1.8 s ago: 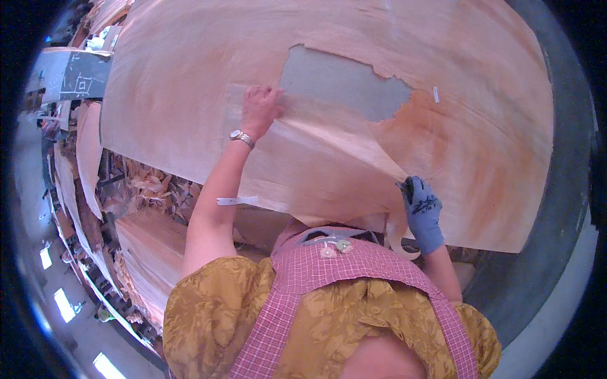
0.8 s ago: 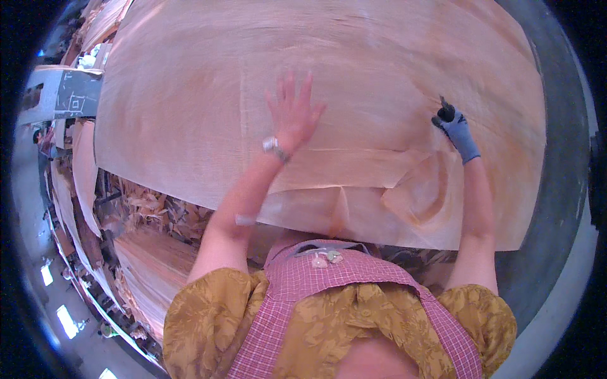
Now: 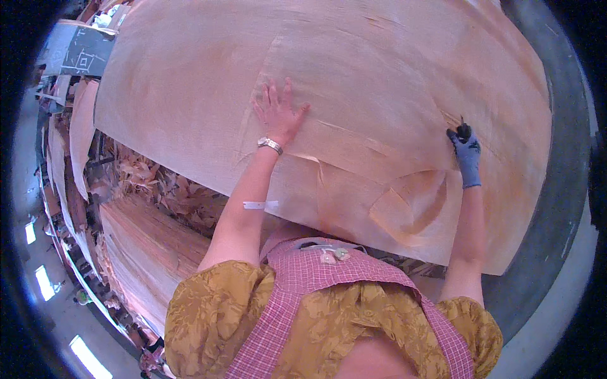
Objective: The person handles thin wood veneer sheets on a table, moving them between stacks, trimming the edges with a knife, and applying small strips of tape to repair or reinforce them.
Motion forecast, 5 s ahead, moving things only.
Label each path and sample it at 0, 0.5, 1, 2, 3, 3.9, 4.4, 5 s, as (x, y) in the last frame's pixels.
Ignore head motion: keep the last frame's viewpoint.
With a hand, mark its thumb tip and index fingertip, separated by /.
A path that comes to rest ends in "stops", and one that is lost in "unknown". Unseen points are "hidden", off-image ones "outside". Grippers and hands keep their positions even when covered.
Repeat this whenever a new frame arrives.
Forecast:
small trimming knife: (463, 128) (425, 119) (323, 88) (332, 96) (334, 92) (274, 116) (296, 144) (325, 160)
veneer patch piece: (360, 114) (345, 111) (343, 103) (349, 96) (333, 110) stops
left hand: (308, 106)/(288, 82) (282, 116)/(262, 97) (268, 115)/(250, 102) (282, 119)/(278, 116) (270, 131)/(263, 114) (266, 122)/(278, 100) (262, 119)/(271, 99) (289, 133)/(287, 100)
right hand: (451, 132)/(458, 128) (413, 126)/(424, 115) (328, 98)/(331, 84) (330, 102)/(335, 88) (335, 100)/(338, 88) (276, 125)/(281, 116) (305, 154)/(302, 142) (339, 168)/(334, 159)

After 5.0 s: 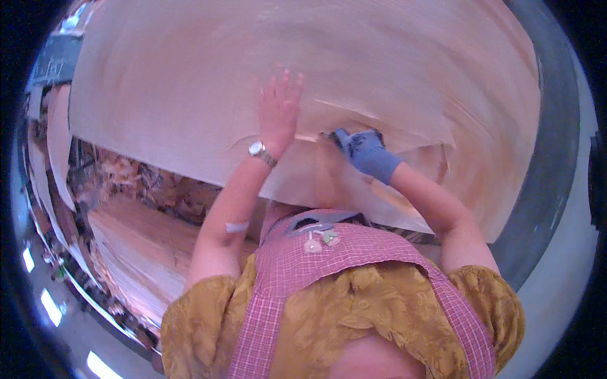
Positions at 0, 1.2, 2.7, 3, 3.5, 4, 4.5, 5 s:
small trimming knife: (333, 137) (389, 239) (254, 160) (254, 177) (312, 148) (295, 113) (293, 107) (342, 130)
short white tape strip: (237, 227) (237, 227) (237, 227) (227, 211) (281, 175) (258, 120) (260, 111) (255, 103)
narrow veneer offcut strip: (370, 152) (337, 187) hidden hidden hidden hidden hidden hidden
left hand: (294, 111)/(293, 78) (315, 118)/(308, 89) (268, 92)/(272, 75) (271, 91)/(273, 78) (267, 144)/(262, 125) (260, 132)/(263, 110) (257, 124)/(267, 106) (309, 146)/(320, 127)
right hand: (348, 144)/(342, 136) (405, 233)/(402, 221) (252, 189)/(241, 162) (254, 205)/(246, 193) (301, 164)/(301, 167) (280, 122)/(281, 126) (297, 120)/(303, 120) (328, 137)/(325, 142)

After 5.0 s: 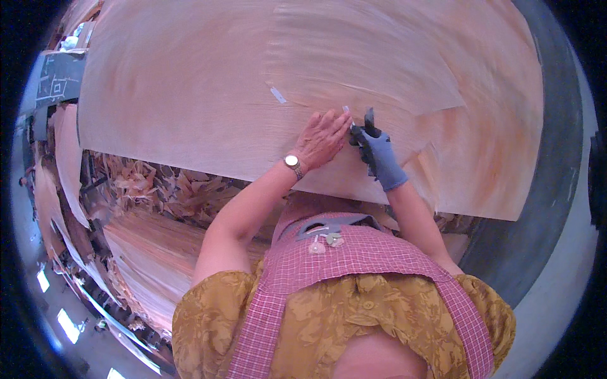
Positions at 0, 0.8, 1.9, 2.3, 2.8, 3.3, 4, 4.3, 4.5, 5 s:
small trimming knife: (370, 121) (440, 108) (283, 68) (288, 71) (297, 47) (303, 30) (321, 14) (330, 15) (355, 17) (396, 33)
left hand: (340, 140)/(349, 119) (423, 128)/(435, 110) (329, 74)/(316, 59) (327, 72)/(314, 60) (329, 68)/(316, 50) (343, 46)/(329, 27) (341, 43)/(322, 22) (342, 30)/outside (340, 30)/outside (390, 46)/(380, 19)
right hand: (357, 129)/(354, 134) (432, 115)/(444, 111) (294, 56)/(286, 57) (297, 56)/(290, 60) (305, 35)/(297, 37) (311, 17)/(304, 17) (334, 17)/(331, 11) (334, 19)/(326, 10) (367, 21)/(362, 14) (412, 43)/(410, 37)

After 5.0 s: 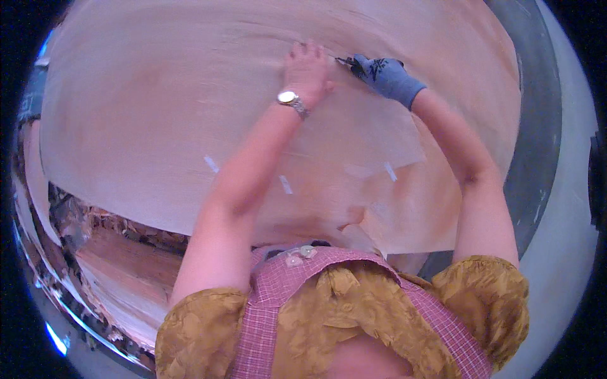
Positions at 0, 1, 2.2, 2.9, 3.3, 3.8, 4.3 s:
small trimming knife: (346, 63) (420, 181) (385, 118) hidden hidden hidden hidden
left hand: (334, 83)/(324, 48) (337, 67)/(342, 50) (35, 178)/(36, 175) unknown
right hand: (364, 76)/(364, 67) (418, 184)/(423, 179) (382, 131)/(392, 117) unknown

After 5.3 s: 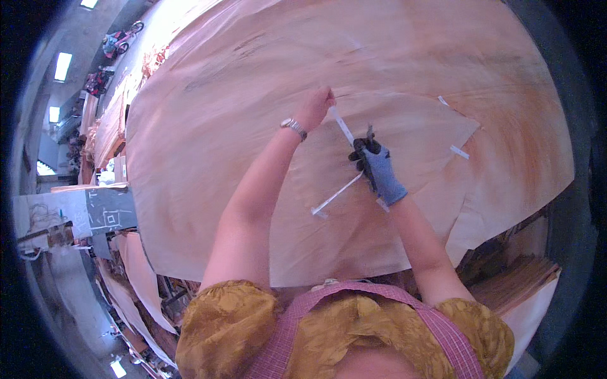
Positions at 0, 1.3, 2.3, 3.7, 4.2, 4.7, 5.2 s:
small trimming knife: (370, 136) (443, 112) (492, 144) (426, 130) (509, 154) (479, 100) (482, 114)
large veneer sheet: (332, 142) (332, 142) (332, 142) (332, 142) (329, 149) (315, 148) (315, 155)
veneer patch piece: (389, 147) (389, 147) (389, 147) (389, 147) (377, 158) (387, 171) (399, 186)
long white tape strip: (349, 161) (413, 154) (474, 139) hidden hidden hidden hidden
left hand: (334, 101)/(330, 98) (419, 121)/(426, 107) (454, 136)/(465, 128) (240, 162)/(221, 155) (236, 180)/(220, 173) (241, 182)/(220, 179) (255, 201)/(232, 199)
right hand: (358, 143)/(354, 145) (439, 117)/(441, 122) (482, 150)/(480, 151) (424, 141)/(423, 127) (505, 159)/(510, 149) (476, 108)/(478, 96) (479, 118)/(481, 107)

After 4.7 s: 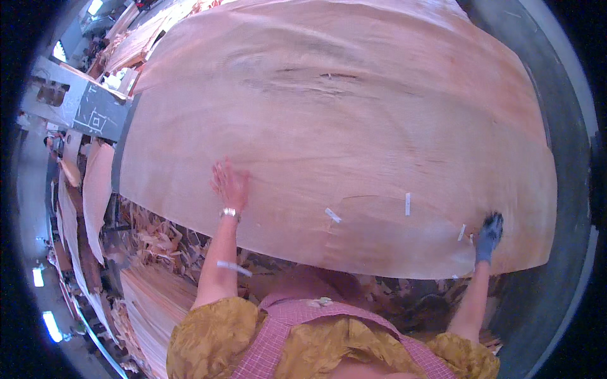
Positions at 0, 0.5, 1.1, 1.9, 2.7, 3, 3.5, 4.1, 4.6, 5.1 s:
small trimming knife: (494, 217) (489, 229) (273, 153) hidden (179, 181) (172, 192) (114, 259) (137, 238) (342, 186) (311, 263)
large veneer sheet: (332, 175) (328, 177) (252, 144) stops
veneer patch piece: (394, 242) (398, 257) hidden hidden hidden hidden hidden hidden hidden hidden
long ragged veneer piece: hidden hidden hidden (245, 269) (191, 276) (136, 270) (77, 283) (75, 276) (161, 213) (174, 230)
left hand: (247, 172)/(227, 158) (253, 201)/(230, 185) (249, 277)/(243, 273) (267, 262)/(260, 267) (194, 259)/(186, 260) (125, 256)/(124, 253) unknown
right hand: (488, 223)/(495, 214) (485, 231)/(492, 223) (279, 160)/(267, 150) (183, 167)/(182, 157) (183, 187)/(179, 180) (176, 192)/(168, 189) (123, 282)/(109, 255) (144, 259)/(143, 240) (319, 255)/(336, 188) (295, 301)/(319, 288)

